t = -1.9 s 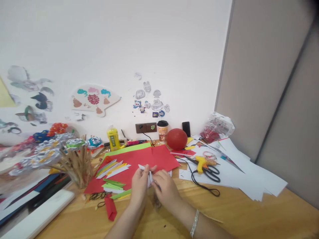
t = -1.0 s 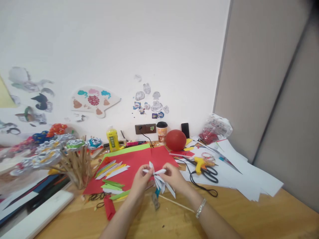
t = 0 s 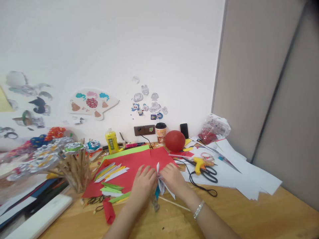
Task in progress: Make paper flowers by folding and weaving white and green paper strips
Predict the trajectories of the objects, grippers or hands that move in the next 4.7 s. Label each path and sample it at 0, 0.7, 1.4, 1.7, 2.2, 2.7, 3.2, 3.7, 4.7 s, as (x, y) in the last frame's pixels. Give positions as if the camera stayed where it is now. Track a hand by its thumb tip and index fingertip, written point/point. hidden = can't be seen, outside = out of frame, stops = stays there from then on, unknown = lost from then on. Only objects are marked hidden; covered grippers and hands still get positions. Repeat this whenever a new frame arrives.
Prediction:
left hand: (155, 177)/(157, 176) (160, 182)/(161, 183) (160, 177)/(160, 182) (155, 175)/(157, 173) (154, 172)/(153, 167) (154, 173)/(155, 171) (156, 176)/(156, 175) (154, 173)/(154, 169) (146, 172)/(148, 177)
right hand: (160, 176)/(161, 177) (158, 181)/(161, 184) (160, 175)/(162, 181) (162, 170)/(163, 162) (162, 172)/(162, 168) (161, 174)/(159, 171) (163, 168)/(162, 171) (161, 169)/(159, 173) (158, 174)/(157, 179)

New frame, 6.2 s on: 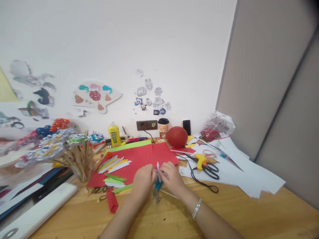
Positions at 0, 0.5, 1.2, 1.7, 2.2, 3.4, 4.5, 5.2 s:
left hand: (153, 170)/(154, 177) (159, 171)/(160, 172) (146, 168)/(147, 173) (151, 166)/(149, 162) (159, 168)/(159, 166) (155, 169)/(159, 167) (160, 174)/(157, 175) (158, 177)/(158, 178)
right hand: (160, 170)/(160, 177) (161, 168)/(160, 173) (164, 168)/(164, 169) (159, 172)/(159, 173) (161, 167)/(160, 165) (162, 168)/(163, 168) (161, 172)/(163, 171) (163, 173)/(162, 174)

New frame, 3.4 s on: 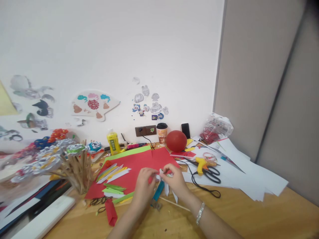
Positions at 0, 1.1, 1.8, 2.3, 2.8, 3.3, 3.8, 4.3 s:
white and green woven paper flower: (160, 175) (160, 179) (160, 182) (162, 176) (162, 175) (161, 175) (162, 171) (163, 169)
left hand: (155, 176)/(159, 174) (160, 181)/(157, 182) (158, 184)/(159, 185) (159, 182)/(161, 185) (159, 177)/(160, 177) (158, 174)/(158, 176) (160, 175)/(160, 168) (158, 175)/(157, 166)
right hand: (161, 174)/(163, 174) (161, 179)/(163, 178) (163, 179)/(162, 180) (162, 177)/(161, 173) (163, 175)/(161, 173) (164, 173)/(162, 172) (167, 169)/(165, 167) (168, 166)/(168, 163)

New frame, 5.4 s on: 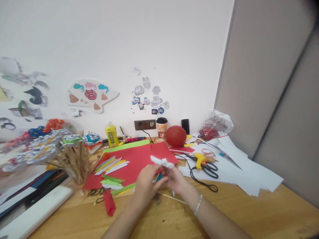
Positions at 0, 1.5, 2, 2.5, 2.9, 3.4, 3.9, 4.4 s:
white and green woven paper flower: (162, 163) (158, 165) (158, 161) (160, 164) (159, 168) (159, 168) (158, 168) (157, 164)
left hand: (164, 177)/(163, 167) (151, 163)/(148, 163) (160, 166)/(160, 166) (160, 169)/(157, 160) (158, 169)/(158, 168) (158, 167)/(158, 169) (156, 166)/(156, 167) (157, 169)/(157, 169)

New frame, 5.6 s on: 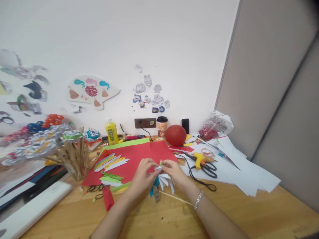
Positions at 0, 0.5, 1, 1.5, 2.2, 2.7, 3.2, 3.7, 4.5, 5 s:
white and green woven paper flower: (159, 167) (159, 173) (159, 173) (158, 172) (157, 173) (155, 173) (159, 168) (158, 168) (158, 165) (159, 163)
left hand: (158, 169)/(159, 169) (158, 174)/(158, 174) (158, 175)/(157, 176) (157, 174)/(156, 177) (158, 176)/(158, 174) (157, 167)/(153, 169) (154, 164)/(153, 164) (158, 169)/(159, 166) (156, 168)/(157, 168) (152, 164)/(148, 158)
right hand: (161, 167)/(160, 166) (158, 177)/(160, 174) (159, 176)/(162, 175) (160, 173)/(159, 174) (161, 173)/(158, 177) (159, 173)/(156, 177) (164, 163)/(162, 159) (161, 167)/(160, 164) (161, 167)/(160, 168) (165, 166)/(162, 168)

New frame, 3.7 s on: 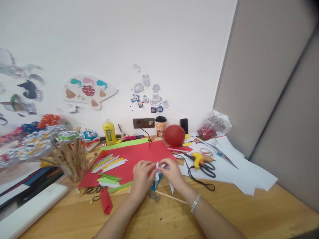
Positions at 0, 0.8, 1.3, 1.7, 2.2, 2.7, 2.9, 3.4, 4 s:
left hand: (157, 169)/(158, 166) (155, 168)/(156, 169) (151, 164)/(147, 158) (151, 166)/(152, 166) (153, 165)/(150, 156) (155, 169)/(157, 165) (155, 169)/(157, 167) (162, 176)/(158, 159) (154, 168)/(154, 157)
right hand: (160, 167)/(159, 165) (160, 167)/(159, 169) (163, 167)/(160, 169) (164, 168)/(161, 170) (163, 163)/(163, 163) (160, 168)/(158, 165) (162, 169)/(158, 166) (162, 163)/(162, 161) (163, 161)/(163, 163)

